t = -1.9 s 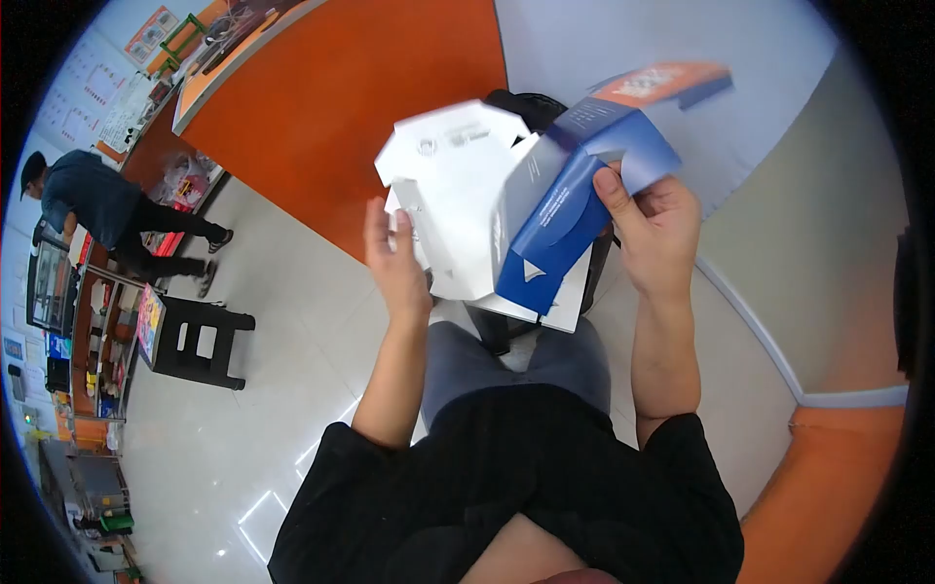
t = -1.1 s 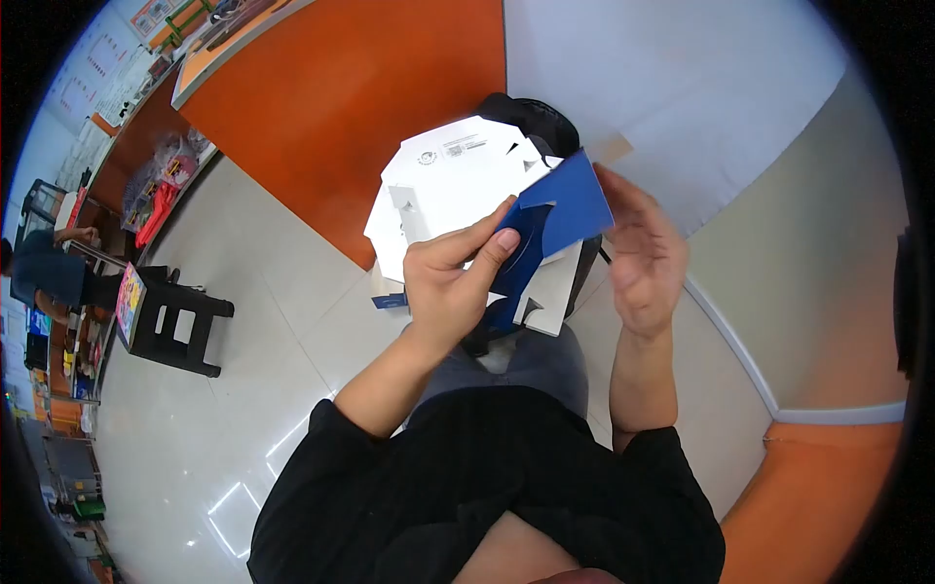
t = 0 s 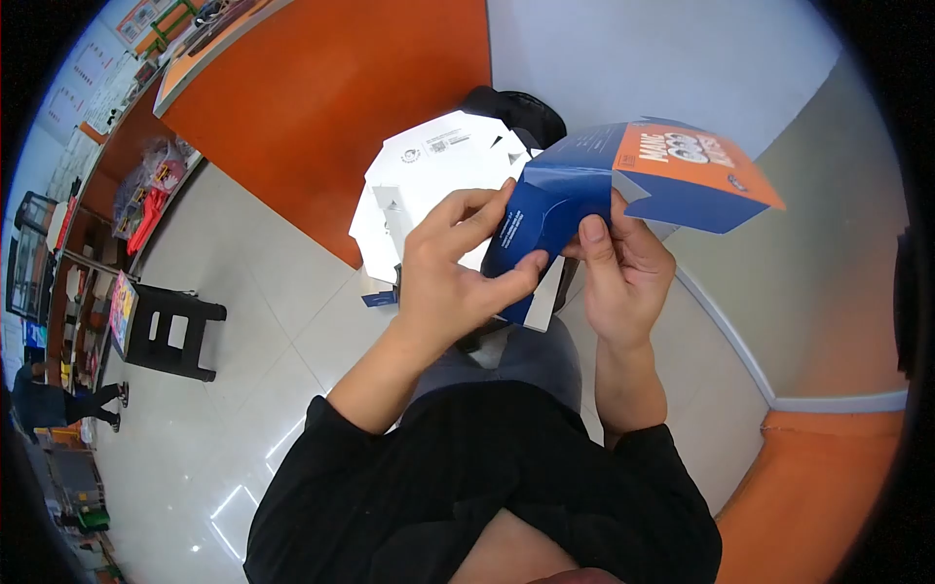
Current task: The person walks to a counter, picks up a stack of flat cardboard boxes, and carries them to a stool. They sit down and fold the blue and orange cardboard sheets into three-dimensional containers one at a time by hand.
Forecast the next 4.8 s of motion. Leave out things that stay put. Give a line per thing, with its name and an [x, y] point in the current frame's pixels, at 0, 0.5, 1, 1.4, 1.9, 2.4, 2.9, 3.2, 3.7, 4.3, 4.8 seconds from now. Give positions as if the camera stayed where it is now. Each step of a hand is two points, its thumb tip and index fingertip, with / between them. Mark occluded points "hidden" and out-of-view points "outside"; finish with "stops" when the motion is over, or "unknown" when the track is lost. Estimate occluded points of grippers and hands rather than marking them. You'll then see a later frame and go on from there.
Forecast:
blue and orange cardboard box: [599, 190] [601, 186] [595, 223] [474, 128] [511, 137] [525, 138] [529, 156] [522, 161] [520, 134] [533, 226] [531, 226]
left hand: [529, 259]/[515, 190] [508, 250]/[491, 193] [516, 257]/[498, 173] [429, 175]/[376, 138] [468, 202]/[415, 145] [479, 215]/[426, 145] [484, 232]/[433, 158] [502, 250]/[441, 159] [485, 254]/[407, 137] [496, 241]/[489, 211] [504, 254]/[488, 204]
right hand: [585, 224]/[584, 198] [556, 243]/[571, 235] [525, 250]/[557, 197] [506, 279]/[511, 255] [518, 235]/[525, 223] [501, 226]/[504, 215] [499, 222]/[517, 181] [507, 217]/[525, 168] [538, 228]/[532, 203] [561, 191]/[569, 185] [556, 226]/[561, 211]

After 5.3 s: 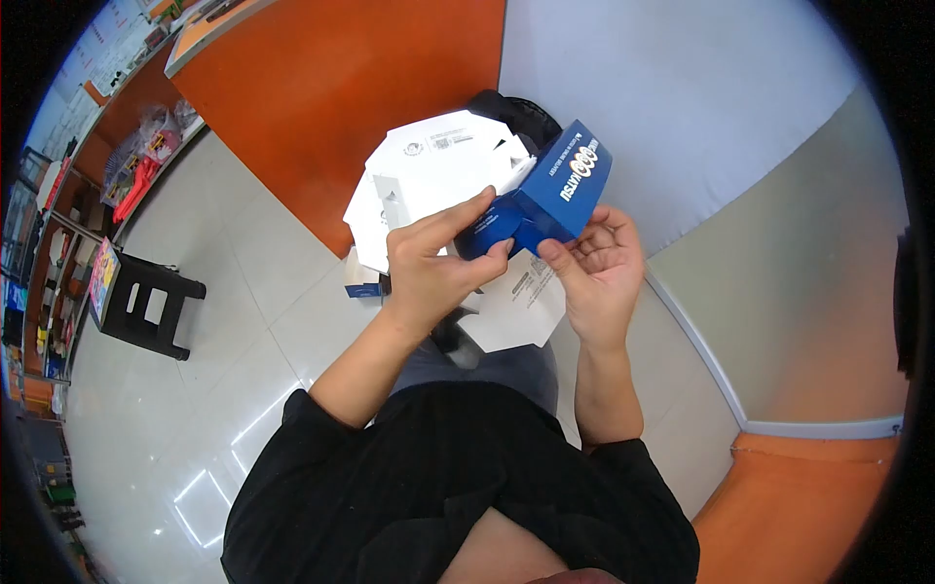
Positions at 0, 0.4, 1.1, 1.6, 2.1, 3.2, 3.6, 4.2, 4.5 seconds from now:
blue and orange cardboard box: [538, 216] [536, 231] [541, 219] [523, 191] [251, 248] hidden hidden hidden hidden
blue and orange cardboard box: [441, 181] [441, 181] [441, 181] [441, 181] [441, 181] [423, 192] [491, 154] [518, 166] [538, 180]
left hand: [501, 248]/[493, 194] [499, 244]/[483, 207] [492, 236]/[479, 194] [504, 265]/[463, 190] [232, 295]/[242, 285] [396, 226]/[359, 194] [500, 196]/[457, 148] [509, 196]/[505, 167] [509, 210]/[490, 161]
right hand: [544, 244]/[582, 213] [515, 259]/[561, 230] [510, 270]/[526, 280] [502, 265]/[516, 261] [596, 236]/[614, 216] [402, 148]/[414, 140] [512, 118]/[526, 106] [556, 152]/[576, 139] [554, 190]/[564, 181]

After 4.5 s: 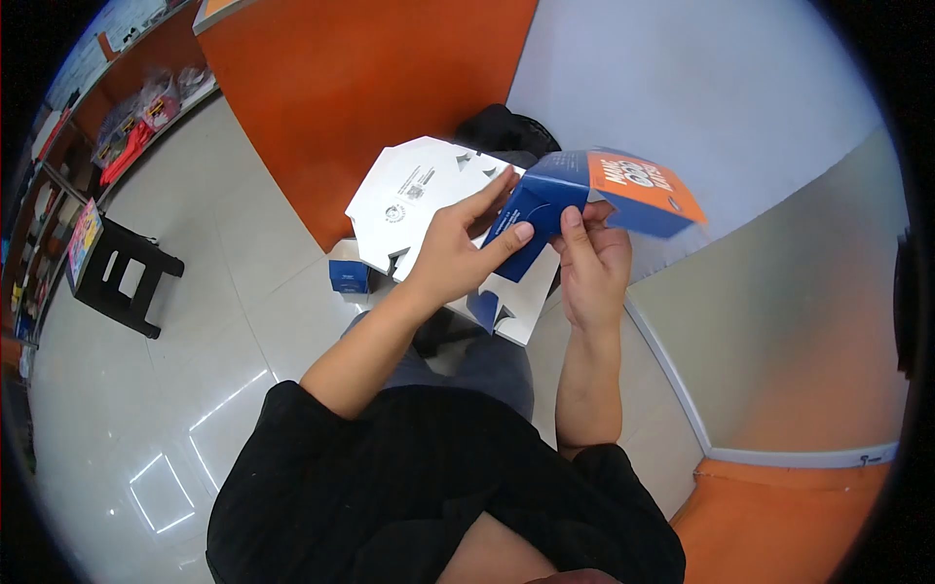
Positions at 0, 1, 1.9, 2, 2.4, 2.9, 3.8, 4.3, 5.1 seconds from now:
blue and orange cardboard box: [570, 204] [584, 206] [509, 153] [507, 152] [496, 154] [521, 166] [508, 160] [508, 180] [520, 172]
left hand: [527, 226]/[514, 178] [517, 244]/[494, 196] [444, 192]/[441, 177] [444, 192]/[437, 176] [446, 201]/[433, 188] [479, 224]/[453, 184] [472, 208]/[454, 158] [481, 214]/[471, 170] [505, 252]/[472, 188]
right hand: [571, 213]/[579, 206] [530, 232]/[550, 220] [499, 243]/[510, 247] [501, 244]/[510, 249] [494, 242]/[505, 247] [512, 224]/[525, 224] [529, 223]/[535, 217] [516, 233]/[522, 227] [496, 298]/[506, 212]

